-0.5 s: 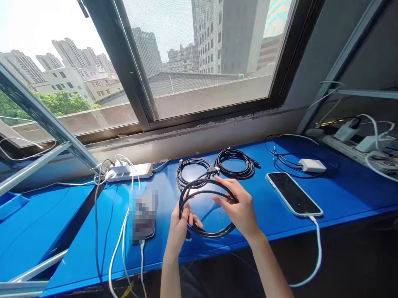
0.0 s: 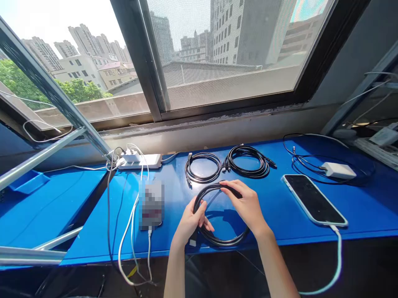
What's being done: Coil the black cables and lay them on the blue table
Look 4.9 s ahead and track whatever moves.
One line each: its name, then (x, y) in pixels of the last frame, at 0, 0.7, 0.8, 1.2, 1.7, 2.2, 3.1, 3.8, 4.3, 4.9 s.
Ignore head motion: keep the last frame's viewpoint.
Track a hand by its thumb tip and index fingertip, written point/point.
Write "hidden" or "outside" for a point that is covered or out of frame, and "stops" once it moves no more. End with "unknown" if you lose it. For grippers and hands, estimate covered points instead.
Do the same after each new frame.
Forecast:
black cable: (221, 214) (219, 217) (219, 217) (212, 211) (216, 188) (207, 169) (203, 167) stops
black cable: (248, 161) (248, 161) (248, 161) (248, 161) (248, 161) (248, 161) (248, 161) (248, 161) (253, 158) (285, 159)
left hand: (208, 200)/(207, 204) (205, 201)/(206, 212) (205, 201)/(206, 213) (196, 196)/(199, 207) (196, 175)/(195, 184) (197, 162)/(189, 160) (186, 162)/(185, 156) (199, 169)/(203, 168) (199, 169)/(203, 168) (205, 162)/(214, 170)
right hand: (220, 186)/(217, 185) (221, 191)/(218, 185) (221, 191)/(218, 185) (218, 190)/(219, 191) (223, 166)/(228, 183) (214, 150)/(216, 148) (220, 157)/(216, 152) (230, 159)/(229, 160) (248, 144)/(245, 142) (321, 145)/(296, 134)

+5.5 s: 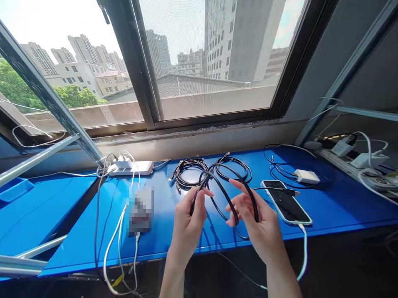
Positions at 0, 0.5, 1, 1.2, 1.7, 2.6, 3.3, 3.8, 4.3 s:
black cable: (225, 201) (200, 202) (200, 207) (197, 207) (204, 215) (206, 223) (208, 212) (232, 212) (226, 228)
left hand: (205, 192)/(213, 197) (120, 209)/(142, 201) (166, 196)/(173, 196) (166, 204)/(167, 196) (189, 222)/(191, 200) (194, 209)/(188, 185) (186, 192)/(183, 221) (211, 199)/(218, 222) (214, 199)/(220, 200)
right hand: (235, 197)/(225, 183) (278, 188)/(257, 176) (214, 210)/(201, 198) (213, 217)/(200, 204) (185, 280)/(190, 201) (199, 236)/(190, 221) (215, 206)/(212, 198) (234, 207)/(232, 196) (221, 224)/(221, 221)

